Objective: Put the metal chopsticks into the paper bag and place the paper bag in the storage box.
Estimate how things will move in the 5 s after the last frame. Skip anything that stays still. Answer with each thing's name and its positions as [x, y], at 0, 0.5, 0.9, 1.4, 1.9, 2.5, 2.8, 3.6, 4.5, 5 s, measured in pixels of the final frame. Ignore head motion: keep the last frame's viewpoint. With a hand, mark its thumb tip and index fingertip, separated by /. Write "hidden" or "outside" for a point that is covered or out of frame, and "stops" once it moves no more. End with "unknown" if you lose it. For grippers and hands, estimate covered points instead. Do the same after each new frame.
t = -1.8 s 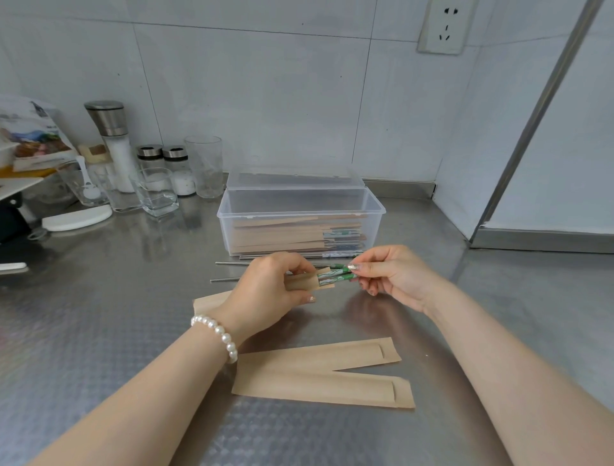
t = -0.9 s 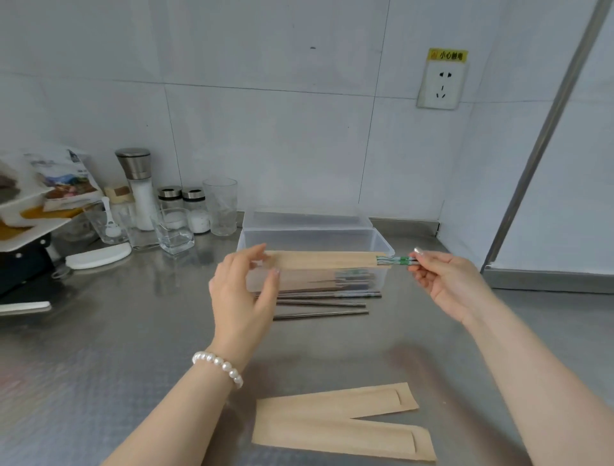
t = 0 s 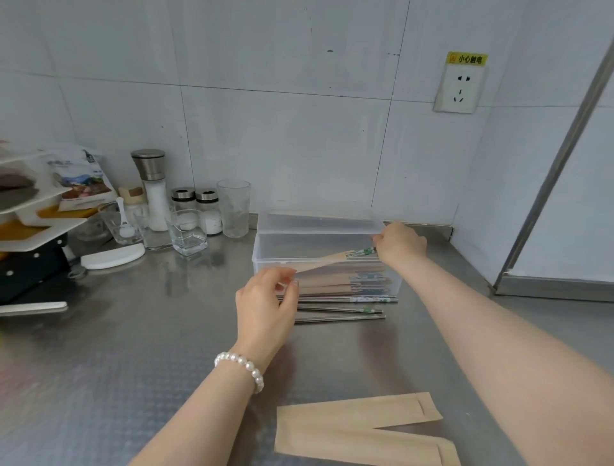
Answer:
brown paper sleeve: [360, 411] [360, 411] [360, 411] [360, 411] [353, 398] [321, 339] [304, 331] [299, 345] [293, 334] [294, 335]
metal chopstick: [317, 321] [317, 321] [317, 321] [317, 321] [317, 321] [317, 321] [317, 321] [335, 310] [420, 303] [367, 318]
left hand: [292, 280]/[299, 271] [315, 304]/[318, 304] [324, 318]/[320, 313] [398, 403]/[378, 360] [381, 401]/[371, 381] [374, 365]/[370, 330] [354, 345]/[352, 316] [355, 359]/[348, 330] [348, 340]/[337, 314] [347, 340]/[337, 313]
right hand: [378, 233]/[382, 245] [375, 290]/[374, 289] [388, 297]/[389, 299] [391, 354]/[397, 348] [377, 342]/[387, 350] [382, 345]/[376, 338] [393, 308]/[390, 306] [396, 298]/[397, 302] [492, 266]/[481, 280] [401, 301]/[410, 310]

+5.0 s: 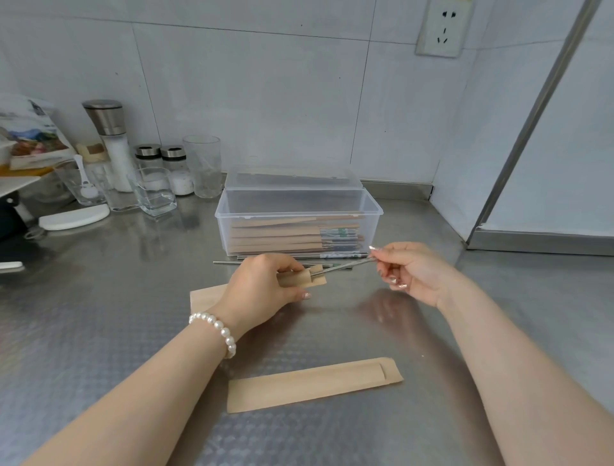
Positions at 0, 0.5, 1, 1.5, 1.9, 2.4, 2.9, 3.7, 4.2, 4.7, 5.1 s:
brown paper sleeve: [258, 289] [260, 291] [261, 293] [259, 291] [247, 285] [243, 284] [249, 282] [254, 284] [273, 253] [295, 177] [279, 224]
metal chopstick: [331, 270] [331, 279] [330, 287] [330, 286] [319, 272] [317, 268] [323, 270] [325, 276] [342, 248] [363, 162] [330, 206]
metal chopstick with green pattern: [240, 262] [240, 262] [282, 264] [298, 254] [375, 229] [370, 244] [330, 263] [327, 272] [343, 243] [364, 159] [330, 201]
left hand: [311, 292]/[303, 267] [314, 295]/[309, 271] [315, 303]/[311, 275] [313, 300]/[309, 272] [298, 289]/[293, 263] [296, 287]/[290, 261] [301, 286]/[296, 258] [306, 289]/[302, 261] [300, 260]/[280, 221] [252, 238]/[250, 214] [253, 243]/[256, 220]
right hand: [369, 255]/[376, 263] [348, 276]/[353, 279] [345, 267]/[343, 258] [367, 238]/[364, 240] [449, 213]/[443, 209] [441, 217]/[435, 215] [369, 257]/[361, 252] [347, 269]/[338, 262] [369, 239]/[364, 238] [391, 155]/[390, 154] [349, 198]/[352, 198]

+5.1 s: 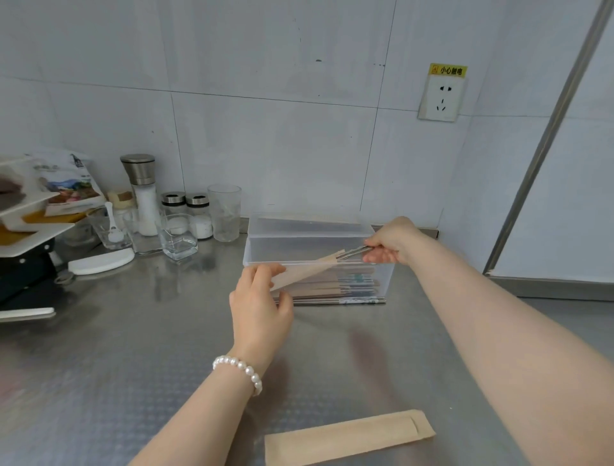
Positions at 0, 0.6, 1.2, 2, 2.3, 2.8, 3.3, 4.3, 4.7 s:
brown paper sleeve: [348, 438] [346, 437] [334, 382] [309, 334] [307, 334] [295, 334] [295, 336] [287, 333] [283, 333]
metal chopstick with green pattern: [321, 304] [321, 304] [321, 304] [321, 304] [321, 304] [321, 304] [328, 317] [385, 290] [403, 303]
metal chopstick with green pattern: [321, 302] [321, 302] [321, 302] [321, 302] [321, 302] [321, 302] [331, 315] [376, 331] [376, 331]
left hand: [281, 291]/[284, 269] [376, 436]/[360, 383] [357, 374]/[352, 369] [357, 351]/[359, 321] [359, 346]/[355, 314] [345, 338]/[339, 313] [344, 341]/[340, 315] [337, 335]/[330, 310] [333, 334]/[327, 309]
right hand: [366, 246]/[369, 247] [395, 262]/[387, 266] [363, 300]/[360, 321] [363, 337]/[360, 331] [357, 332]/[361, 329] [367, 310]/[354, 298] [366, 313]/[363, 311] [453, 250]/[445, 271] [479, 257]/[462, 282]

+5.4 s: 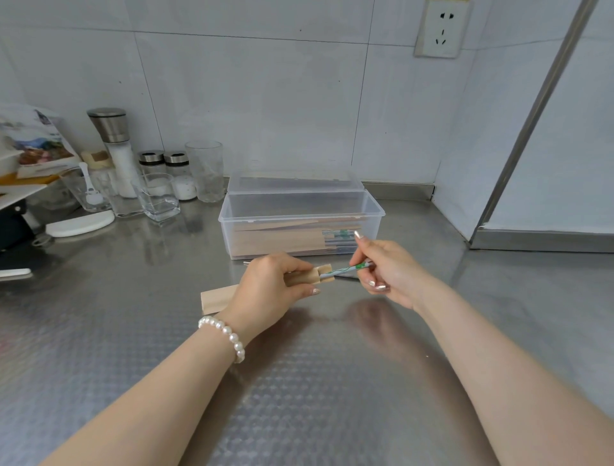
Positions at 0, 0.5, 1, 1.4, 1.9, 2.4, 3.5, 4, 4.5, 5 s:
brown paper sleeve: [267, 288] [268, 289] [258, 289] [265, 291] [239, 281] [241, 281] [255, 285] [259, 286] [256, 282] [319, 261]
metal chopstick with green pattern: [334, 273] [334, 273] [326, 273] [333, 282] [306, 263] [300, 264] [323, 273] [325, 276] [324, 266] [402, 239]
metal chopstick with green pattern: [341, 278] [341, 278] [333, 276] [328, 250] [358, 230] [360, 244] [326, 266] [324, 271] [324, 259] [415, 228]
left hand: [319, 287]/[313, 263] [320, 289]/[315, 262] [311, 286]/[304, 260] [315, 294]/[313, 268] [291, 277]/[283, 256] [293, 277]/[285, 258] [306, 283]/[301, 260] [310, 284]/[305, 260] [308, 280]/[300, 257] [260, 215]/[260, 232]
right hand: [357, 233]/[354, 264] [353, 228]/[347, 262] [360, 278]/[359, 274] [384, 227]/[381, 229] [423, 215]/[418, 212] [426, 219]/[420, 220] [349, 259]/[351, 269] [340, 266]/[345, 278] [345, 249]/[332, 256] [412, 228]/[402, 235]

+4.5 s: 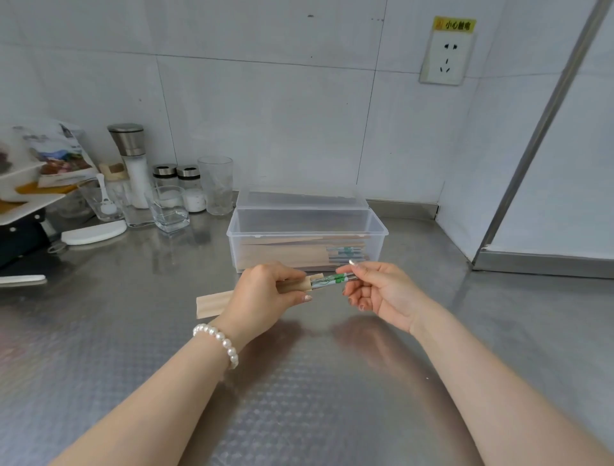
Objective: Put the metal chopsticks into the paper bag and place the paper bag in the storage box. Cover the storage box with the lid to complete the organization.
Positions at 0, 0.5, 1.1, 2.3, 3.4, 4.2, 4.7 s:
brown paper sleeve: [260, 295] [323, 277] [310, 256] [299, 289] hidden hidden hidden
metal chopstick with green pattern: [327, 282] [397, 261] [382, 239] hidden hidden hidden hidden
metal chopstick with green pattern: [328, 279] [397, 257] [383, 234] hidden hidden hidden hidden
clear plastic storage box: [307, 242] [310, 242] [325, 279] [324, 289] [324, 289] [323, 294] [320, 288]
clear plastic box lid: [301, 200] [301, 200] [319, 216] [322, 221] [325, 242] [323, 255] [319, 250]
left hand: [311, 295]/[304, 272] [267, 229]/[266, 246] [272, 267]/[282, 263] [242, 206]/[244, 233] [255, 243]/[247, 239] [257, 276]/[243, 234] [265, 259]/[247, 231]
right hand: [348, 266]/[336, 272] [414, 247]/[404, 254] [407, 218]/[397, 228] [415, 223]/[400, 242] [397, 251]/[401, 253] [381, 284]/[385, 277] [384, 259]/[388, 255]

